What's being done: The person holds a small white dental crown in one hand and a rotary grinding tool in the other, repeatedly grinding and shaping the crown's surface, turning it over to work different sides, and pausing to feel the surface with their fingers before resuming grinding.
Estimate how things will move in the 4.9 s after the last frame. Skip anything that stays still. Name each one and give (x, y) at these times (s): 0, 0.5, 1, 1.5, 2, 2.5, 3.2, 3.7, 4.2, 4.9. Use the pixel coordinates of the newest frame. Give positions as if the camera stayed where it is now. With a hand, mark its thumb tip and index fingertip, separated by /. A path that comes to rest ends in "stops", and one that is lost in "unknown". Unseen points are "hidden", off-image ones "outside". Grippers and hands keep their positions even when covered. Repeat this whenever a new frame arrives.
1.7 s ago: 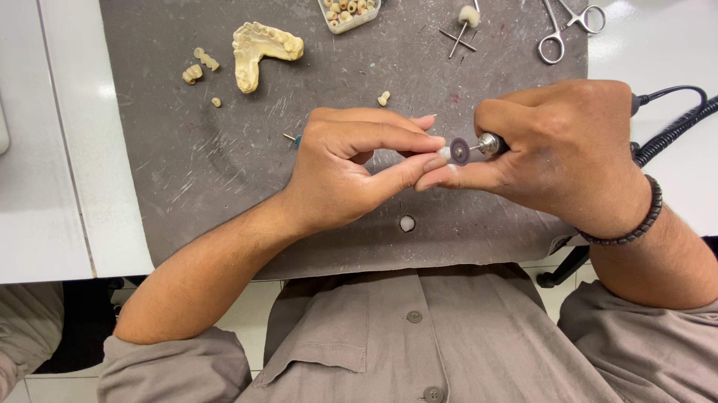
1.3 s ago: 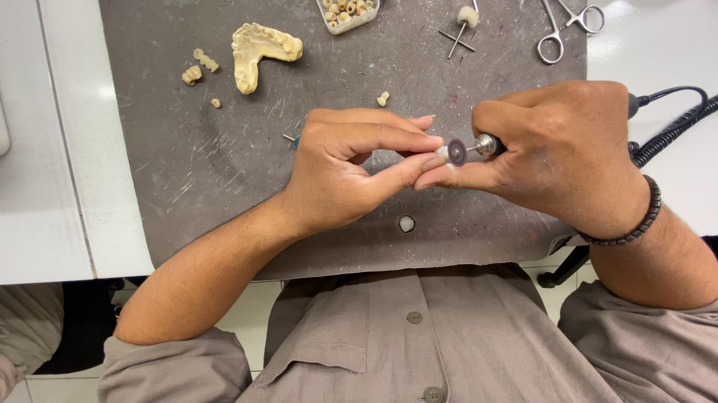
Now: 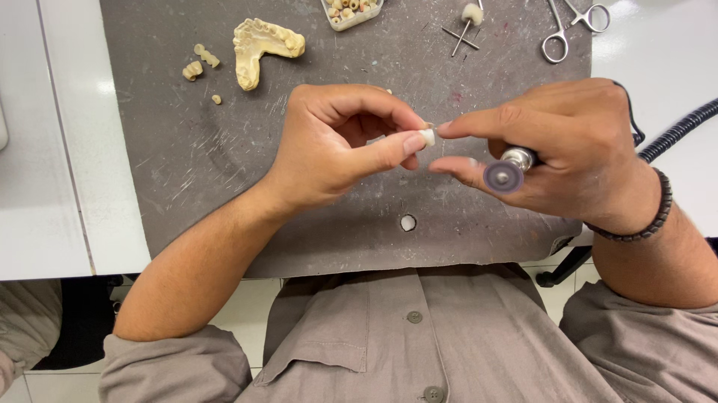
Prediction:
small white dental crown: (427, 137) (434, 128) (434, 135) (441, 159) (440, 167) stops
rotary grinding handpiece with purple disc: (519, 158) (517, 165) (517, 154) (491, 146) (484, 154) stops
left hand: (414, 142)/(420, 130) (423, 138)/(431, 115) (427, 144)/(432, 122) (427, 167)/(432, 146) (419, 178)/(435, 156) stops
right hand: (441, 167)/(461, 137) (446, 136)/(452, 124) (443, 145)/(454, 130) (424, 183)/(511, 144) (426, 186)/(519, 157) (429, 182)/(521, 157) (434, 186)/(525, 158) stops

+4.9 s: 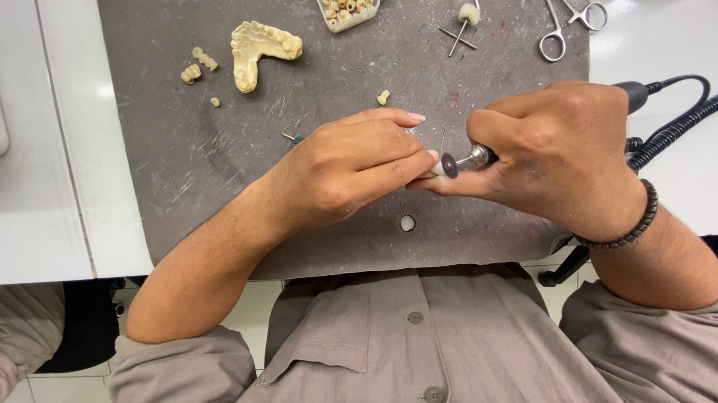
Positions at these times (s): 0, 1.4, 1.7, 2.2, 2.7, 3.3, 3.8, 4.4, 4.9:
small white dental crown: (438, 168) (433, 139) (444, 159) (449, 167) stops
rotary grinding handpiece with purple disc: (482, 154) (533, 170) (509, 149) (497, 158) (496, 159) (495, 161) (496, 162) (506, 164) (500, 168)
left hand: (417, 178)/(431, 158) (424, 154)/(433, 127) (431, 168)/(444, 142) (429, 169)/(450, 153) (427, 169)/(449, 153) (428, 172)/(448, 156) (430, 172)/(448, 157) (431, 176)/(446, 158) (432, 180)/(446, 163)
right hand: (432, 188)/(522, 159) (448, 147)/(454, 126) (432, 187)/(519, 144) (435, 195)/(525, 157) (436, 196)/(520, 157) (436, 197)/(518, 159) (437, 196)/(524, 159) (433, 198)/(528, 160) (434, 203)/(528, 162)

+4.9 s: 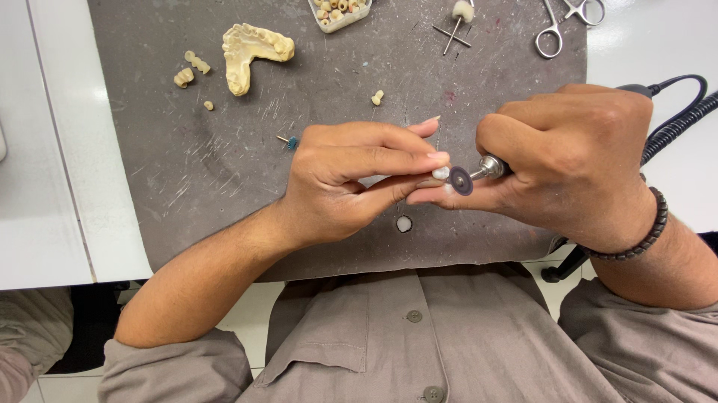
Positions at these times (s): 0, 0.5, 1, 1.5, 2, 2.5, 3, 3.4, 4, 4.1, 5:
small white dental crown: (441, 172) (441, 175) (443, 175) (443, 176) (441, 175) (442, 175) (441, 176) (441, 178) (428, 162) (430, 161) (442, 185)
rotary grinding handpiece with purple disc: (494, 167) (492, 165) (492, 166) (493, 167) (491, 170) (492, 168) (493, 169) (491, 169) (547, 193) (549, 196) (490, 170)
right hand: (428, 203)/(522, 161) (430, 207)/(524, 164) (430, 207)/(524, 164) (432, 202)/(524, 164) (431, 206)/(521, 166) (432, 209)/(522, 166) (432, 207)/(523, 168) (432, 208)/(523, 167) (453, 172)/(480, 159) (453, 167)/(468, 151) (429, 211)/(523, 164)

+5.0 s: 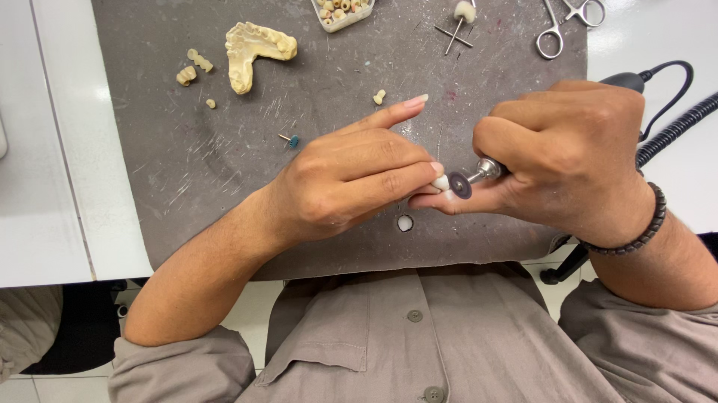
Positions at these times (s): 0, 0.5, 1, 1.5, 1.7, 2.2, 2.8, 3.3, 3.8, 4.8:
small white dental crown: (442, 182) (441, 184) (441, 184) (441, 184) (442, 184) (441, 187) (436, 166) (424, 172) (426, 171) (441, 159)
rotary grinding handpiece with purple disc: (490, 168) (485, 170) (485, 171) (486, 172) (487, 171) (484, 172) (504, 174) (518, 171) (512, 167) (510, 158)
left hand: (424, 191)/(437, 169) (419, 192)/(434, 173) (421, 191)/(437, 173) (421, 191)/(438, 173) (421, 191)/(436, 173) (415, 192)/(434, 177) (419, 177)/(430, 158) (426, 180)/(413, 168) (425, 183)/(426, 156) (431, 172)/(433, 143)
right hand: (429, 209)/(522, 162) (431, 210)/(532, 172) (432, 210)/(533, 174) (433, 213)/(533, 175) (435, 212)/(533, 173) (433, 213)/(529, 175) (433, 186)/(513, 167) (439, 174)/(445, 155) (444, 170)/(444, 158) (432, 198)/(487, 156)

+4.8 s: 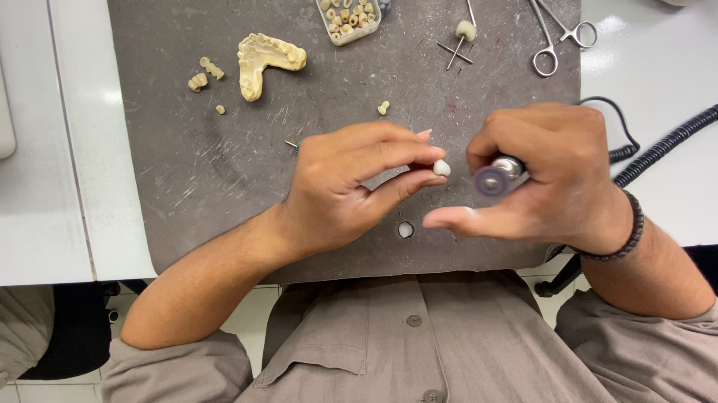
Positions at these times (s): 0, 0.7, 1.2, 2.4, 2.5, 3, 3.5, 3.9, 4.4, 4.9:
small white dental crown: (442, 168) (444, 177) (444, 178) (446, 182) (446, 182) (445, 183) (444, 191) (442, 195) stops
rotary grinding handpiece with purple disc: (507, 168) (490, 170) (486, 172) (490, 172) (490, 172) (489, 172) (504, 186) (485, 182) stops
left hand: (432, 180)/(435, 153) (435, 192)/(441, 162) (437, 194)/(439, 165) (438, 194)/(444, 169) (436, 193)/(443, 169) (438, 196)/(441, 169) (437, 204)/(436, 180) (434, 206)/(438, 185) stops
right hand: (433, 204)/(485, 165) (427, 208)/(518, 171) (428, 211)/(515, 174) (430, 215)/(518, 175) (429, 214)/(518, 175) (429, 218)/(513, 175) (429, 230)/(505, 183) (422, 216)/(508, 181) (424, 223)/(508, 183) (424, 217)/(514, 183)

